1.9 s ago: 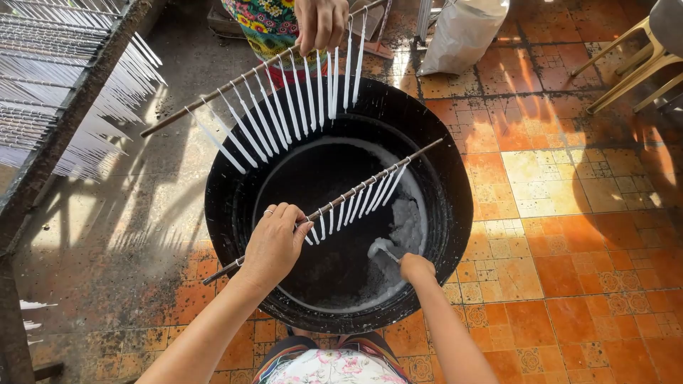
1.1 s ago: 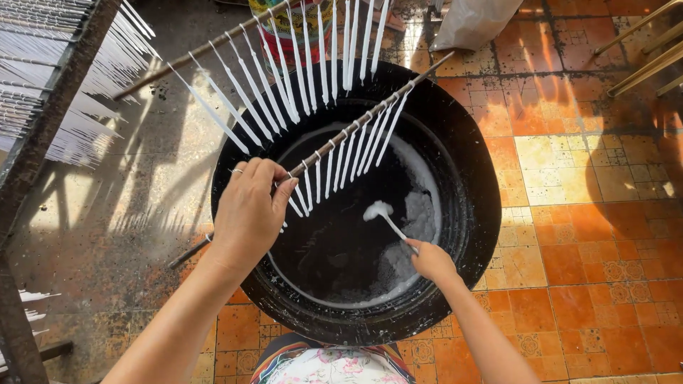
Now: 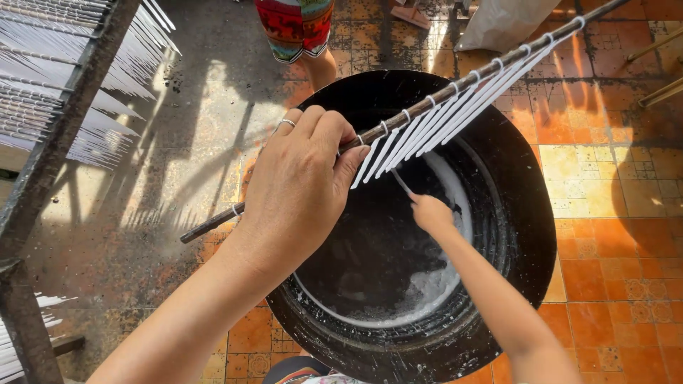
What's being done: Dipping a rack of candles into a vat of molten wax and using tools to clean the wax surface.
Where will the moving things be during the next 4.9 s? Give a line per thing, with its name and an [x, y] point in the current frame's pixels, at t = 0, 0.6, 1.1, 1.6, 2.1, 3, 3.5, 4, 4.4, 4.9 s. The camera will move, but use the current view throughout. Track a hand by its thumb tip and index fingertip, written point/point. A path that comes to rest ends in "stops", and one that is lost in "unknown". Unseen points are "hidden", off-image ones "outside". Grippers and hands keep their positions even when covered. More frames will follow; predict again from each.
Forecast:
wooden rod with hanging white candles: [397, 126] [385, 129] [368, 159] [368, 201] [375, 226] [386, 205] [447, 184] [453, 177] [427, 204] [419, 242]
wax-coated long metal spoon: [403, 186] [378, 259] [381, 213] [443, 274] [434, 274] [441, 277] [440, 268] [475, 261] [567, 264] [467, 121]
left hand: [363, 150]/[344, 150] [353, 149]/[340, 152] [348, 175]/[339, 173] [356, 216]/[350, 216] [366, 237]/[362, 238] [372, 216]/[365, 217] [414, 200]/[401, 197] [408, 191]/[395, 193] [398, 217]/[380, 218] [396, 247]/[384, 241]
right hand: [417, 204]/[409, 195] [398, 275]/[390, 269] [396, 235]/[392, 231] [469, 304]/[459, 295] [453, 311]/[451, 298] [466, 303]/[453, 291] [457, 292]/[452, 282] [480, 306]/[469, 285] [503, 339]/[497, 329] [479, 243]/[478, 212]

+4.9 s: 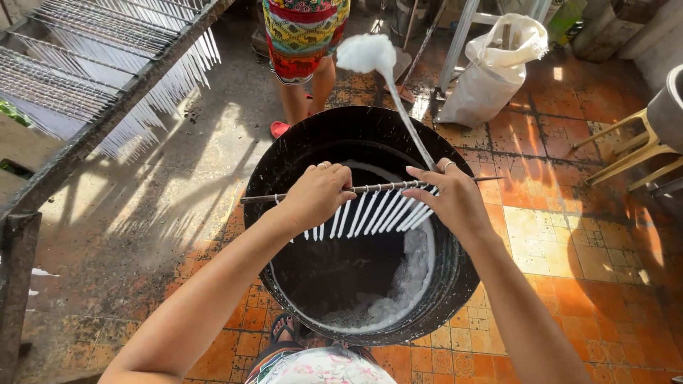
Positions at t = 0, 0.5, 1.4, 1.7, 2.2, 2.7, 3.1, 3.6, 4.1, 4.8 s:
wooden rod with hanging white candles: [368, 192] [376, 193] [366, 191] [364, 192] [378, 195] [382, 194] [378, 178] [380, 160] [373, 160] [367, 163]
wax-coated long metal spoon: [399, 107] [394, 121] [397, 117] [394, 116] [394, 123] [402, 119] [599, 202] [513, 233] [492, 213] [492, 215]
left hand: [353, 196]/[344, 191] [360, 196]/[352, 190] [311, 195]/[308, 186] [329, 193]/[327, 185] [365, 199]/[364, 178] [366, 197]/[362, 192] [360, 181]/[354, 179] [354, 164]/[349, 163] [349, 163]/[344, 162] [342, 166]/[337, 165]
right hand: [408, 193]/[408, 172] [414, 195]/[418, 186] [420, 191]/[423, 184] [419, 192]/[422, 186] [418, 194]/[422, 185] [417, 196]/[417, 179] [517, 253]/[544, 241] [453, 227]/[452, 228] [432, 211]/[430, 213] [433, 215]/[430, 215]

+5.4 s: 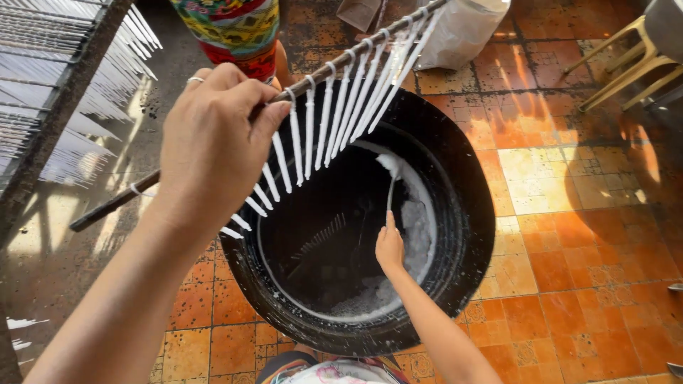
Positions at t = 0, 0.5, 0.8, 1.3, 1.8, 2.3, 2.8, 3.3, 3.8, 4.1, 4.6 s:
wooden rod with hanging white candles: [297, 94] [315, 89] [323, 96] [321, 88] [324, 134] [328, 163] [338, 214] [343, 224] [353, 207] [360, 193] [348, 141]
wax-coated long metal spoon: [392, 190] [365, 228] [351, 248] [318, 196] [392, 217] [415, 233] [413, 238] [408, 238] [415, 242] [414, 244] [420, 233]
left hand: [287, 105]/[275, 97] [303, 100]/[294, 96] [312, 105]/[304, 103] [308, 98]/[298, 97] [310, 144]/[304, 143] [315, 176]/[312, 173] [332, 222]/[330, 220] [338, 233]/[336, 231] [342, 215]/[339, 214] [346, 202]/[340, 198] [330, 149]/[322, 151]
right hand: [385, 228]/[391, 211] [323, 229]/[314, 224] [368, 253]/[365, 256] [327, 205]/[317, 194] [408, 232]/[408, 236] [436, 260]/[429, 253] [429, 265]/[426, 258] [425, 264]/[420, 256] [435, 265]/[424, 256] [428, 267]/[424, 259] [426, 259]/[430, 253]

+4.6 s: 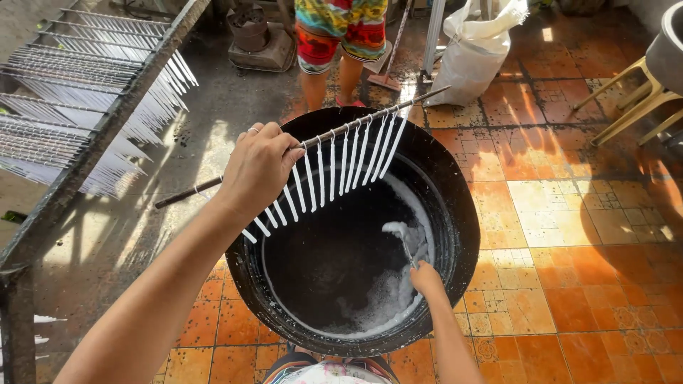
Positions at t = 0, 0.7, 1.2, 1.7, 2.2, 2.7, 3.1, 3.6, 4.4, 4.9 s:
wooden rod with hanging white candles: [317, 144] [317, 178] [323, 192] [320, 189] [306, 141] [298, 125] [296, 121] [293, 106] [318, 159] [325, 195]
wax-coated long metal spoon: [407, 247] [436, 197] [400, 120] [402, 132] [417, 216] [349, 207] [389, 250] [320, 213] [366, 223] [404, 259]
left hand: [301, 150]/[295, 152] [303, 184]/[300, 185] [309, 198]/[304, 198] [305, 194]/[302, 195] [293, 148]/[286, 152] [287, 132]/[283, 135] [287, 125]/[282, 128] [283, 111]/[277, 113] [307, 168]/[304, 166] [316, 207]/[312, 205]
right hand: [411, 272]/[417, 268] [407, 249]/[402, 247] [389, 177]/[389, 175] [388, 187]/[389, 184] [418, 260]/[423, 240] [355, 219]/[348, 212] [412, 270]/[405, 267] [325, 213]/[323, 213] [391, 249]/[376, 234] [425, 280]/[418, 277]

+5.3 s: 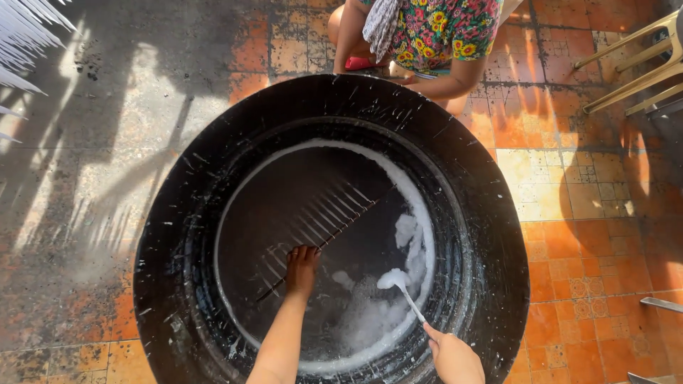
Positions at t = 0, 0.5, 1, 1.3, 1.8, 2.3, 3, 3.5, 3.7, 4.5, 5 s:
wooden rod with hanging white candles: [320, 243] [330, 241] [341, 256] [363, 299] outside [345, 252] [319, 228] [321, 230] [325, 232] [294, 239] [261, 202]
wax-coated long metal spoon: [410, 301] [406, 302] [408, 312] [407, 300] [409, 296] [410, 292] [416, 299] [416, 299] [415, 297] [417, 291] [379, 235]
left hand: [319, 254]/[317, 251] [322, 255]/[318, 255] [323, 269]/[316, 264] [343, 314]/[326, 306] outside [315, 279]/[287, 268] [306, 242]/[303, 239] [307, 242]/[302, 239] [309, 245]/[297, 244] [264, 257]/[245, 255] [226, 222]/[211, 222]
right hand: [434, 341]/[426, 326] [431, 337]/[419, 320] [428, 341]/[421, 327] [427, 328]/[420, 315] [427, 322]/[418, 307] [426, 323]/[420, 311] [436, 337]/[427, 320] [434, 334]/[425, 318] [430, 333]/[424, 318] [433, 330]/[428, 313] [387, 268]/[387, 252]

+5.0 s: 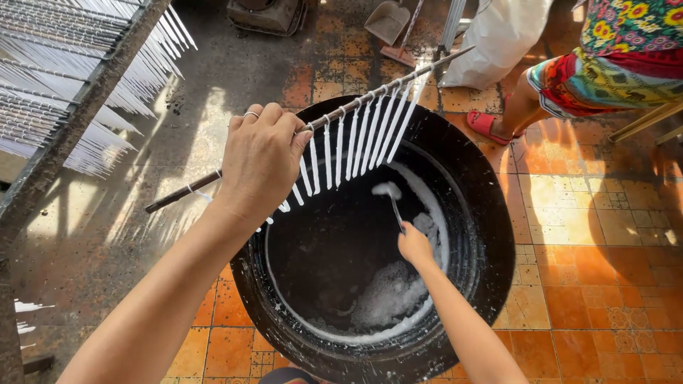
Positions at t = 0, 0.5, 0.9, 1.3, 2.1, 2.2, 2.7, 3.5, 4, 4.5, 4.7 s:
wooden rod with hanging white candles: [323, 123] [320, 116] [321, 120] [321, 129] [338, 178] [339, 184] [348, 232] [350, 206] [362, 179] [363, 138] [356, 135]
wax-coated long metal spoon: [396, 210] [343, 223] [366, 256] [357, 207] [414, 266] [412, 267] [412, 265] [412, 266] [408, 269] [413, 258] [414, 255]
left hand: [308, 129]/[299, 134] [307, 125]/[298, 126] [309, 126]/[301, 130] [310, 134]/[300, 139] [328, 183]/[323, 183] [330, 190]/[326, 190] [345, 238]/[342, 237] [340, 212]/[337, 211] [350, 185]/[341, 182] [345, 146]/[332, 140] [340, 142]/[326, 134]
right hand: [402, 235]/[402, 226] [340, 241]/[339, 242] [393, 268]/[394, 272] [358, 215]/[356, 213] [436, 294]/[430, 285] [434, 296]/[427, 287] [429, 294]/[426, 286] [429, 290]/[424, 281] [421, 292]/[420, 283] [429, 281]/[424, 272] [429, 281]/[425, 271]

